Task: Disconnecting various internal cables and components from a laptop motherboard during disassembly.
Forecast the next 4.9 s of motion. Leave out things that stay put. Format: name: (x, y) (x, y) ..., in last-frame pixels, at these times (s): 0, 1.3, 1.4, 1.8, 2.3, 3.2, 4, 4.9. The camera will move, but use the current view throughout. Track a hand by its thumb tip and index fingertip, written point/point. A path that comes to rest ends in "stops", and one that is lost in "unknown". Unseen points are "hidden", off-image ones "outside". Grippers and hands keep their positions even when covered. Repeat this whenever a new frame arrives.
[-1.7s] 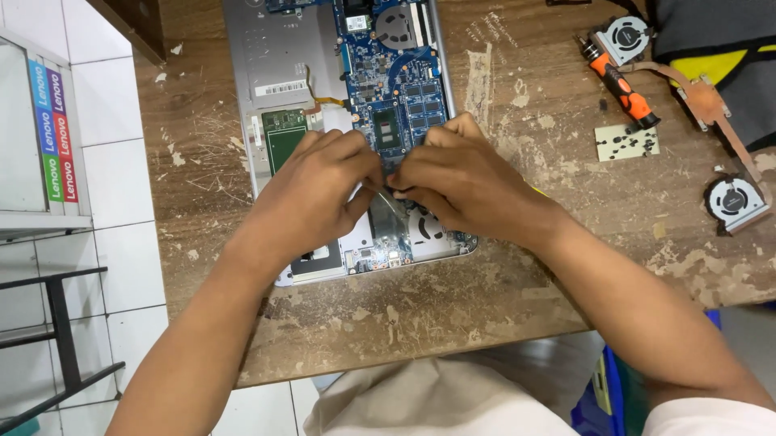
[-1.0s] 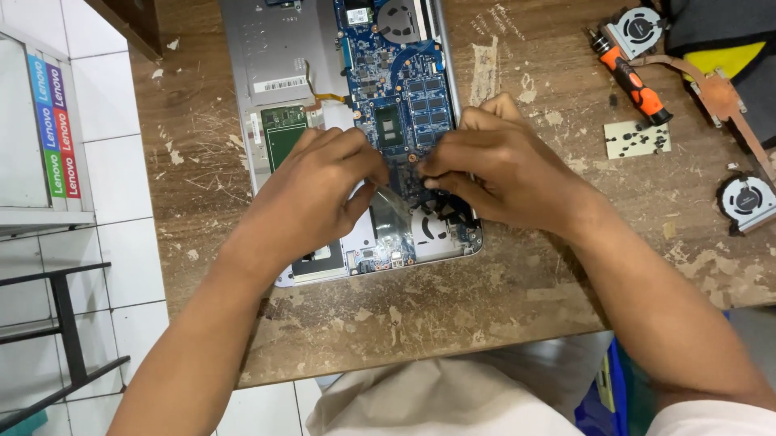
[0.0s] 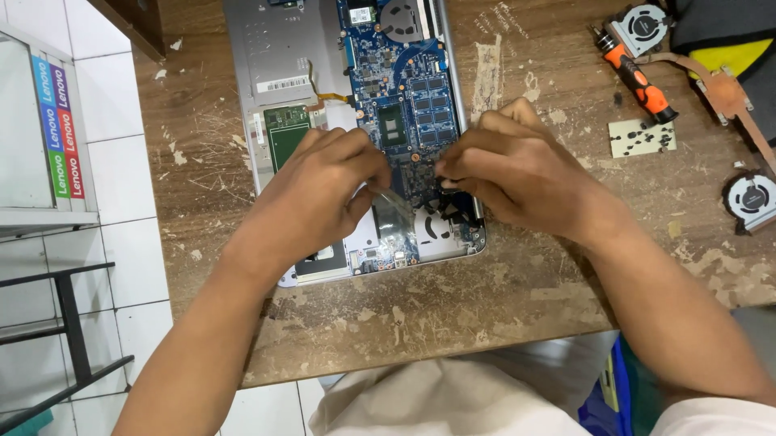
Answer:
left hand: (377, 192)/(385, 192) (388, 199)/(398, 179) (390, 200)/(398, 180) (395, 202)/(401, 179) (394, 203)/(400, 181) (397, 202)/(399, 181) (448, 241)/(452, 190) (446, 244)/(442, 230)
right hand: (452, 181)/(443, 181) (440, 169)/(430, 171) (438, 176)/(427, 174) (423, 182)/(417, 177) (423, 157)/(420, 160) (442, 182)/(440, 181) (487, 174)/(478, 174) (464, 175)/(464, 178)

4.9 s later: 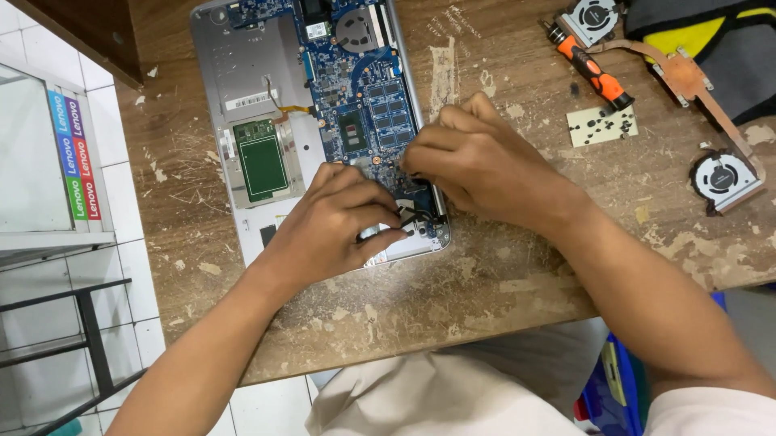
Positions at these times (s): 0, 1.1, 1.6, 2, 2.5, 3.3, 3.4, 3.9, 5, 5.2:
opened silver laptop with blue motherboard: (313, 116) (313, 116) (313, 116) (313, 116) (313, 116) (306, 150) (308, 159) (323, 186) (312, 179) (312, 179)
small black brush: (410, 173) (419, 217) (436, 241) (449, 185) (486, 126) (502, 101) (509, 90) (477, 124) (462, 164) (461, 157)
left hand: (407, 240)/(402, 228) (407, 234)/(409, 214) (408, 234)/(407, 212) (392, 210)/(377, 152) (392, 212)/(337, 130) (318, 290)/(325, 172) (300, 304)/(323, 188) (219, 269)/(313, 216) (422, 202)/(419, 161) (422, 201)/(420, 160)
right hand: (418, 173)/(417, 176) (437, 239)/(434, 239) (440, 252)/(436, 252) (448, 199)/(454, 189) (487, 144)/(490, 129) (506, 118)/(505, 97) (510, 107)/(516, 93) (472, 142)/(477, 126) (464, 167)/(469, 163) (466, 165)/(471, 165)

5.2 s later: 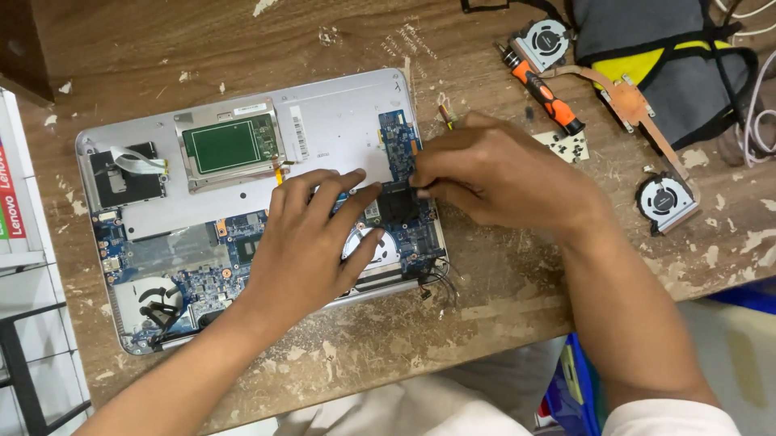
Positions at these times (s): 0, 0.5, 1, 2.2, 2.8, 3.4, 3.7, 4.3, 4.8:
opened silver laptop with blue motherboard: (256, 208) (256, 208) (256, 208) (256, 208) (256, 208) (256, 208) (260, 210) (269, 228) (270, 232)
small black brush: (417, 188) hidden hidden (413, 206) (420, 223) (438, 142) (411, 147) (405, 167) (411, 163)
left hand: (379, 231)/(375, 188) (376, 230)/(376, 187) (379, 230)/(377, 186) (377, 230)/(375, 187) (375, 231)/(374, 189) (372, 240)/(350, 185) (362, 233)/(341, 187) (366, 243)/(350, 220) (368, 251)/(353, 226)
right hand: (423, 195)/(427, 196) (429, 206)/(430, 207) (430, 195)/(428, 198) (422, 214)/(422, 214) (426, 222)/(426, 223) (435, 148)/(446, 147) (413, 153)/(428, 156) (406, 176)/(408, 169) (423, 170)/(418, 171)

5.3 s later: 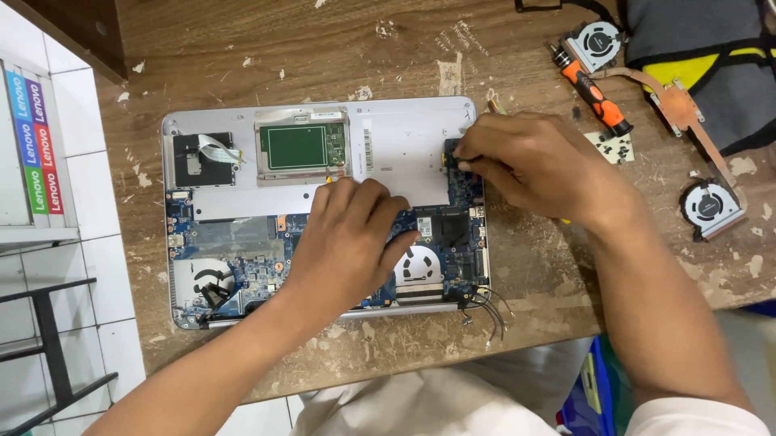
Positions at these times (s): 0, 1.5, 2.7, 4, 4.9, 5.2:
small black brush: (462, 160) hidden hidden hidden (458, 187) (487, 164)
left hand: (416, 234)/(400, 209) (426, 246)/(401, 210) (424, 248)/(401, 209) (427, 249)/(400, 205) (426, 247)/(401, 202) (426, 244)/(416, 205)
right hand: (470, 166)/(466, 163) (461, 170)/(460, 173) (464, 174)/(460, 175) (463, 181)/(465, 181) (465, 196)/(464, 194) (484, 175)/(489, 174)

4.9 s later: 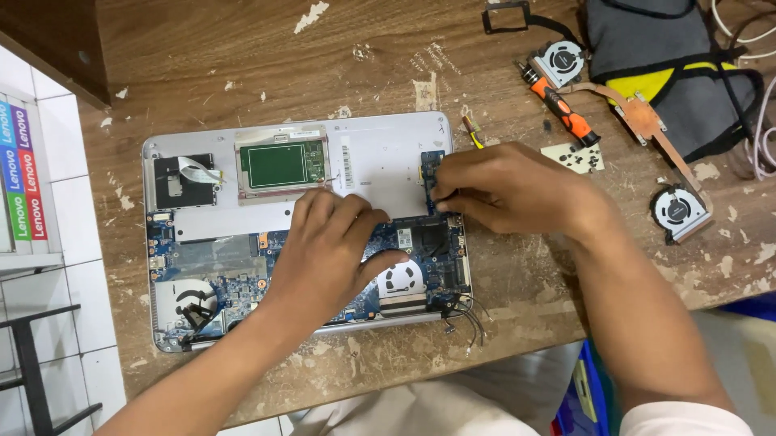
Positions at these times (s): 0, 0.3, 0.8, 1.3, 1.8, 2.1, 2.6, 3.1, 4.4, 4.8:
small black brush: (434, 200) (461, 177) (454, 192) (434, 223) (448, 232) (448, 231) (430, 204) (434, 193) (405, 197) (405, 199)
left hand: (407, 259)/(381, 216) (407, 256)/(396, 218) (389, 250)/(407, 244) (406, 255)/(397, 233) (404, 255)/(394, 232) (404, 256)/(393, 233) (405, 251)/(394, 229) (394, 243)/(384, 227) (354, 207)/(353, 205) (352, 206)/(349, 203)
right hand: (441, 208)/(441, 206) (458, 187)/(463, 186) (450, 205)/(452, 201) (439, 221)/(445, 224) (448, 241)/(447, 235) (438, 244)/(442, 238) (419, 218)/(418, 211) (428, 211)/(426, 201) (377, 215)/(393, 200) (365, 218)/(381, 203)

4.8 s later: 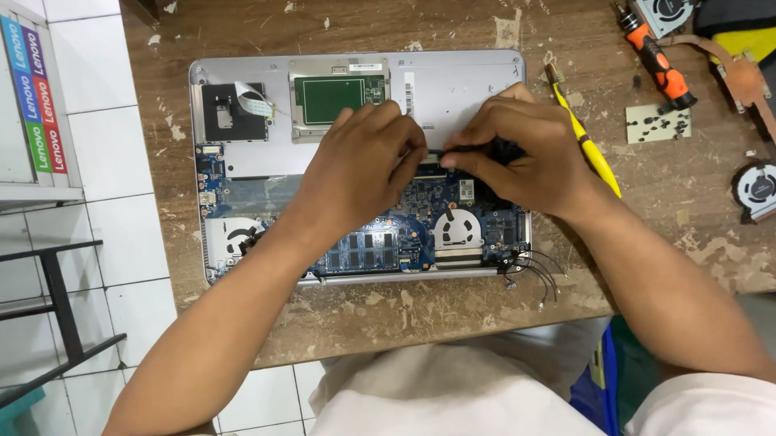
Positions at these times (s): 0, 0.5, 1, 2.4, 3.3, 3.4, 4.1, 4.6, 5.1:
small black brush: (487, 149) (499, 132) (529, 144) (552, 149) (552, 149) (552, 149) hidden hidden hidden
gray and yellow cloth: (740, 42) (740, 42) (740, 42) hidden hidden hidden (576, 104) (569, 109) (562, 110)
left hand: (419, 153)/(415, 151) (421, 154)/(416, 152) (422, 148)/(422, 147) (418, 152)/(418, 149) (418, 153)/(418, 153) (422, 151)/(419, 150) (422, 148)/(414, 152) (412, 168)/(411, 157) (396, 176)/(405, 143)
right hand: (438, 167)/(459, 151) (455, 128)/(479, 128) (527, 160)/(522, 137) unknown

